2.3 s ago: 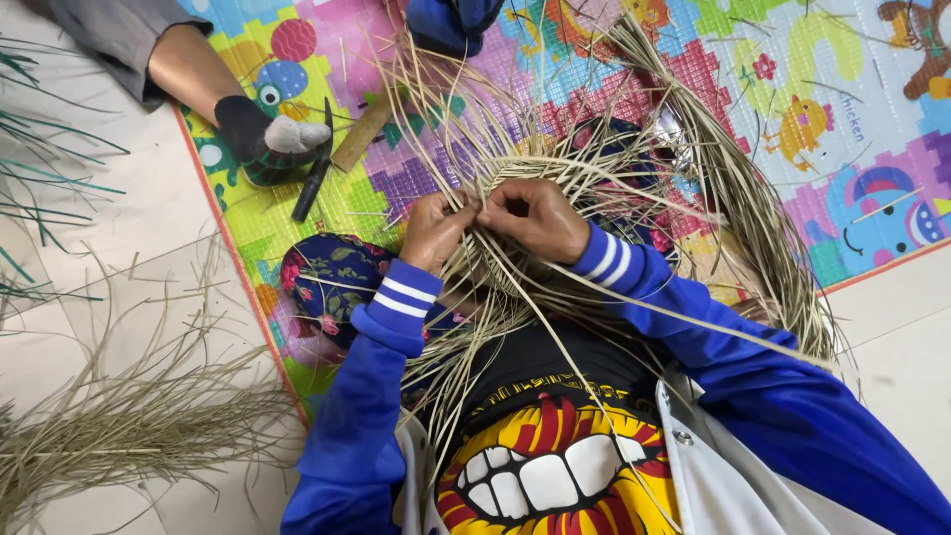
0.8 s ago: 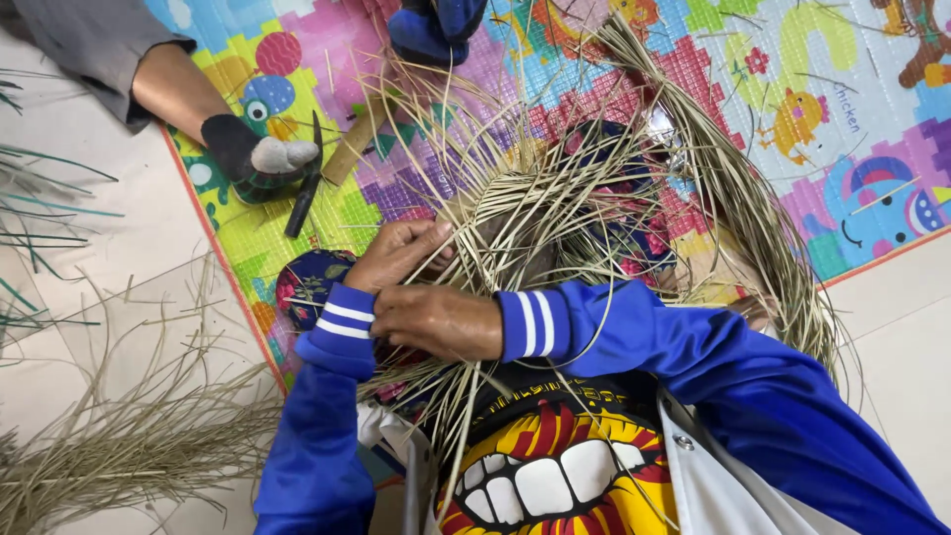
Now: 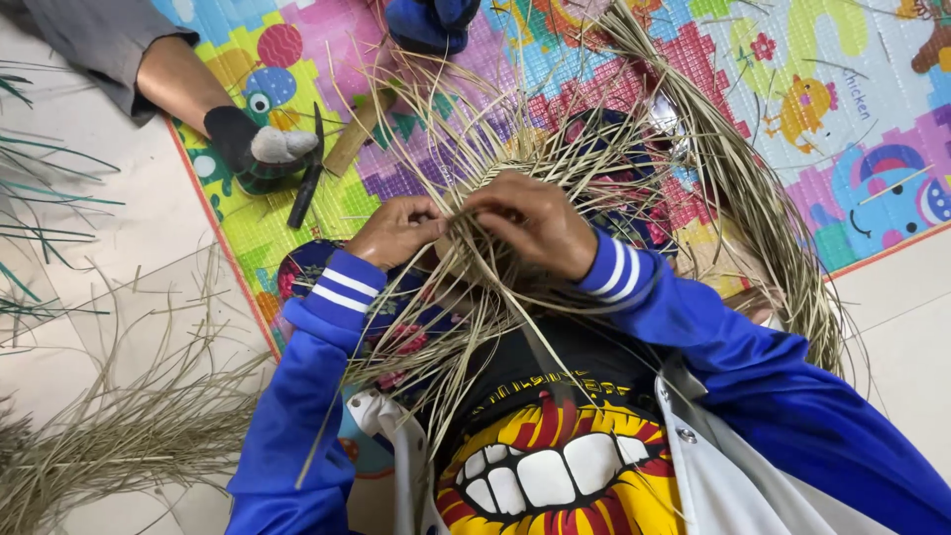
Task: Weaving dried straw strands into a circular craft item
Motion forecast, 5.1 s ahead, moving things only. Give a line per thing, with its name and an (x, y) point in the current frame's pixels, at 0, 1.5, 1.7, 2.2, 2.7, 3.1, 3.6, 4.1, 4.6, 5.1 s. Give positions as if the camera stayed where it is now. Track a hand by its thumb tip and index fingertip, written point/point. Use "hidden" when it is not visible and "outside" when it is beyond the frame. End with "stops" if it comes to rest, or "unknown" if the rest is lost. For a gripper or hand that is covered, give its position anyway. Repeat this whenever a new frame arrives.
left hand: (448, 225)/(445, 224) (448, 234)/(449, 228) (446, 234)/(450, 227) (449, 228)/(453, 231) (453, 226)/(454, 223) (458, 215)/(458, 226) (459, 217)/(455, 219) (459, 213)/(457, 218) (464, 214)/(456, 220) (470, 212)/(466, 207)
right hand: (479, 225)/(460, 203) (448, 214)/(457, 206) (446, 224)/(453, 211) (454, 217)/(456, 212) (451, 216)/(464, 204) (466, 229)/(465, 225) (464, 200)/(465, 191) (475, 223)/(469, 216) (457, 182)/(468, 178) (492, 200)/(483, 191)

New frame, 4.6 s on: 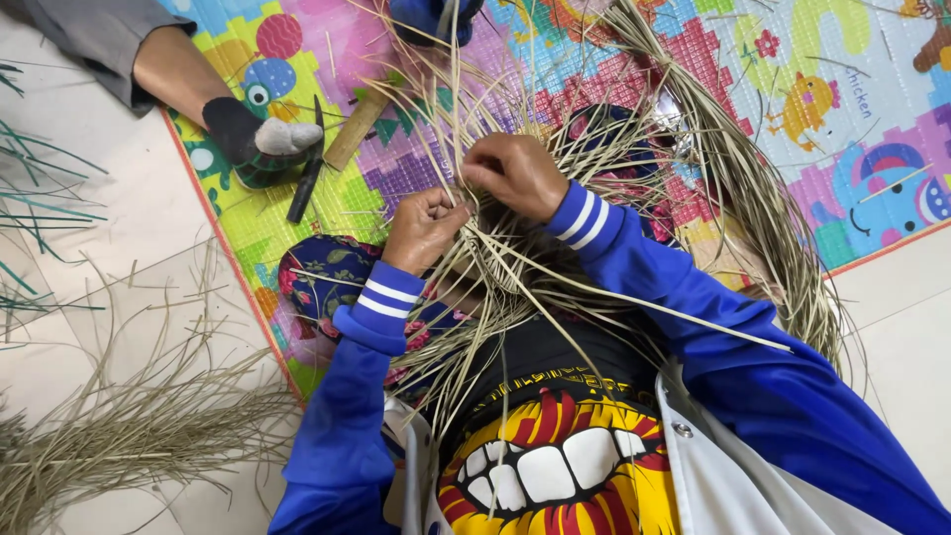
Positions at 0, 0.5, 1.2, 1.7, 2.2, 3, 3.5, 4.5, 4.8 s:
partly woven straw basket: (496, 241) (499, 237) (495, 239) (497, 235) (496, 240) (497, 228) (502, 230) (508, 224) (496, 223)
left hand: (468, 211)/(460, 217) (474, 209)/(470, 204) (473, 209)/(469, 197) (476, 203)/(465, 202) (485, 189)/(478, 195) (425, 175)/(414, 178) (423, 192)/(439, 207) (454, 227)/(445, 199) (448, 221)/(438, 198)
right hand: (462, 179)/(472, 175) (498, 197)/(488, 188) (477, 135)/(480, 138) (506, 184)/(504, 201) (484, 162)/(499, 166) (553, 336)/(536, 324) (553, 256)/(571, 233) (541, 274)/(544, 223) (533, 289)/(528, 252)

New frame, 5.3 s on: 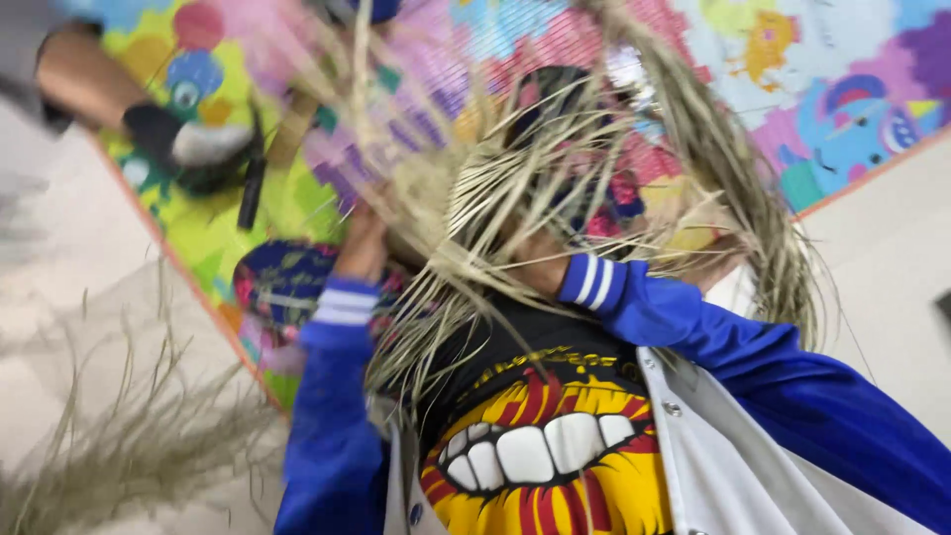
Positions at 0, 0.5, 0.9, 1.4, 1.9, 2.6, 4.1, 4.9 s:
partly woven straw basket: (449, 205) (440, 214) (443, 214) (443, 214) (445, 232) (444, 224) (401, 248) (443, 232)
left hand: (392, 195)/(389, 187) (394, 347)/(380, 307) (345, 356)/(326, 287) (287, 399)/(279, 304) (526, 273)/(499, 205) (523, 260)/(502, 210) (369, 239)/(348, 221) (366, 224)/(363, 215)
right hand: (473, 275)/(467, 249) (534, 259)/(523, 244) (806, 166)/(803, 158) (671, 170)/(700, 136) (482, 202)/(503, 181) (771, 307)/(775, 313) (398, 209)/(377, 192) outside

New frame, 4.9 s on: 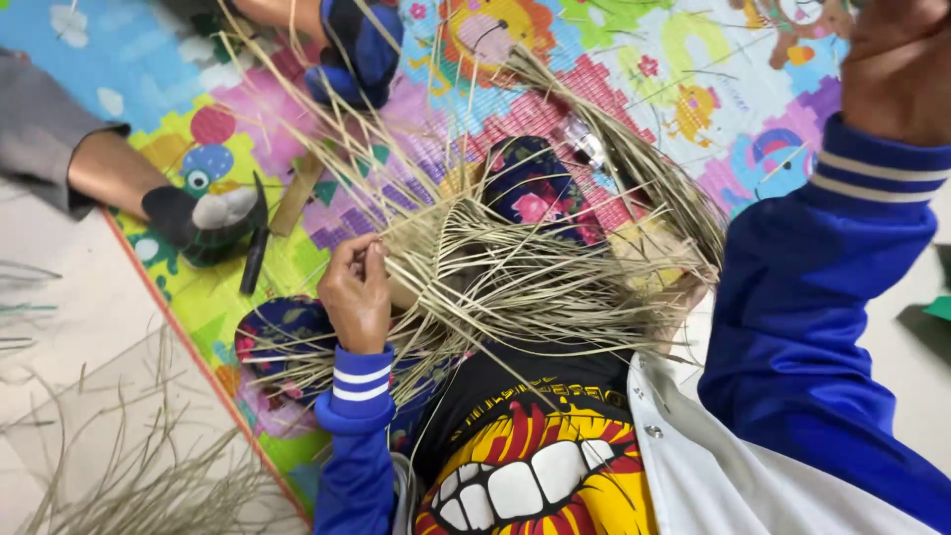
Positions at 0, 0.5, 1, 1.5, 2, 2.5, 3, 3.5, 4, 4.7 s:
partly woven straw basket: (443, 260) (439, 265) (426, 258) (420, 265) (417, 263) (419, 260) (444, 270) (434, 256) (426, 249) (433, 248)
left hand: (378, 249)/(375, 242) (355, 229)/(356, 231) (289, 198)/(293, 204) (253, 207)/(256, 202) (368, 282)/(366, 282) (419, 284)/(415, 296) (433, 287)/(425, 273) (428, 264)/(424, 268) (414, 277)/(412, 283) (424, 281)/(420, 290)
right hand: outside outside (455, 244)/(444, 238) (441, 278)/(433, 271) (420, 270)/(415, 266) (421, 260)/(420, 250) (406, 269)/(397, 265) (430, 218)/(455, 223) (455, 75)/(462, 67) outside

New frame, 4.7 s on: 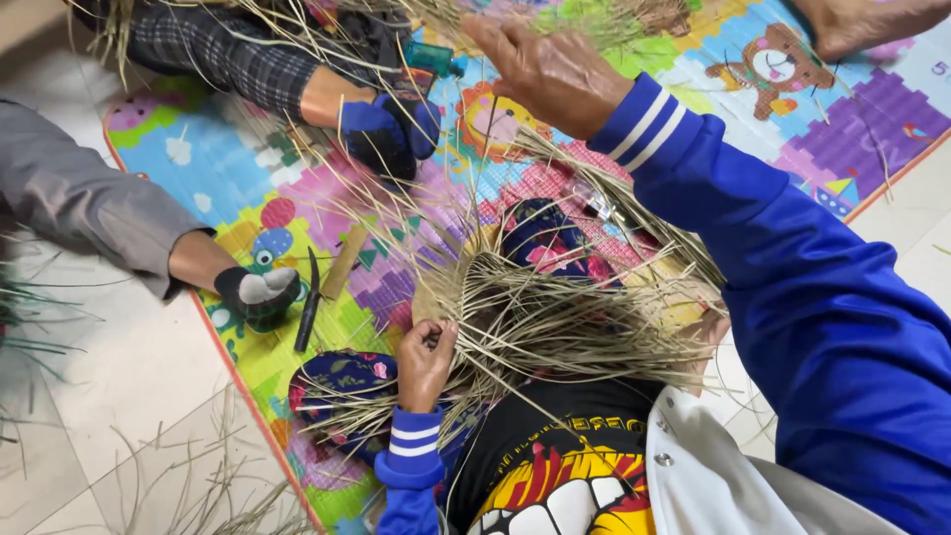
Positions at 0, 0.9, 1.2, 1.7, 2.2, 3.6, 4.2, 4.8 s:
right hand: (500, 80)/(473, 22) (480, 166)/(490, 170) (525, 124)/(530, 140) (580, 91)/(582, 107) (480, 313)/(477, 312) (472, 342)/(488, 347) (490, 352)/(500, 351) (494, 356)/(505, 353)

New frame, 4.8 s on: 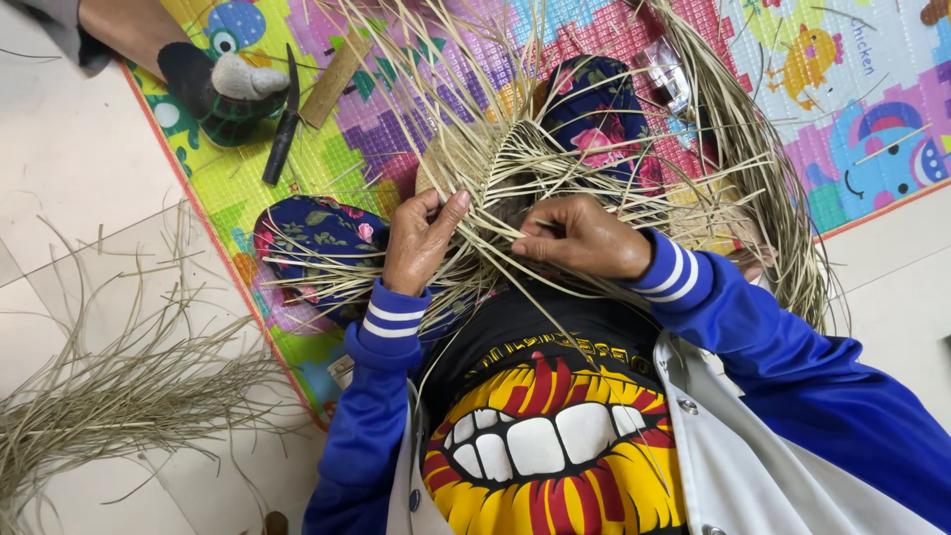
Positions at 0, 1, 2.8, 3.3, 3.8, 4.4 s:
partly woven straw basket: (483, 178) (492, 180) (470, 189) (464, 188) (467, 187) (471, 177)
left hand: (464, 196)/(464, 218) (468, 230)/(464, 216) (404, 244)/(404, 231) (435, 241)/(435, 241) (411, 231)/(426, 225) (449, 215)/(445, 227)
right hand: (517, 253)/(529, 252) (465, 232)/(462, 233) (919, 86)/(909, 93) (772, 155)/(772, 148) (804, 64)/(807, 53) (493, 268)/(507, 256)

